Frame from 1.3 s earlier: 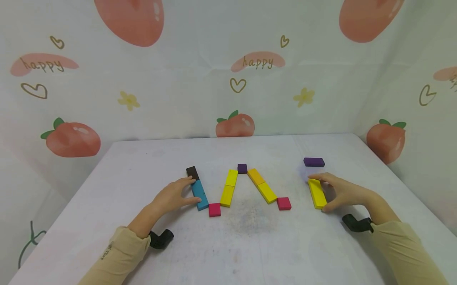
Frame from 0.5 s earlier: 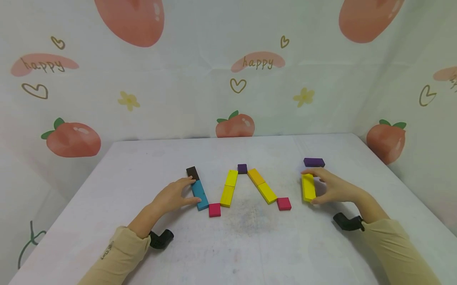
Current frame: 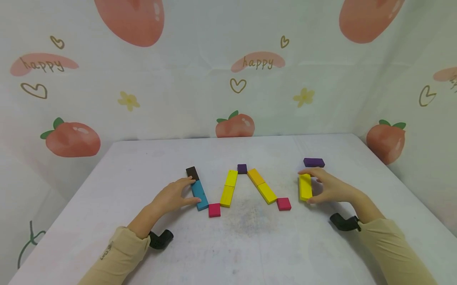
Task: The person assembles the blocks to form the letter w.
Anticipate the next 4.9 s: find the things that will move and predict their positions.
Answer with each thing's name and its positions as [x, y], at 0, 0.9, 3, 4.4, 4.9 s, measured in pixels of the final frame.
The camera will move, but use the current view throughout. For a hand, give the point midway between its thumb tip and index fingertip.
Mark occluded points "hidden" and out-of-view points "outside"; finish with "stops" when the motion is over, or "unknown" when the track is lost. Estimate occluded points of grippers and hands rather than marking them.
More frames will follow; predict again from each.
long yellow block: [305, 188] [296, 186] stops
right hand: [303, 189] [293, 189] stops

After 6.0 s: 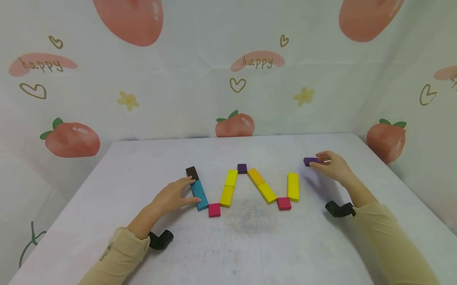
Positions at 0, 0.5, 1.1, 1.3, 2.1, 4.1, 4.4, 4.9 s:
long purple block: [313, 162] [314, 160] [313, 160] [314, 160] [310, 158] [296, 162] stops
right hand: [312, 160] [318, 161] [315, 162] [315, 162] [311, 160] [295, 162] stops

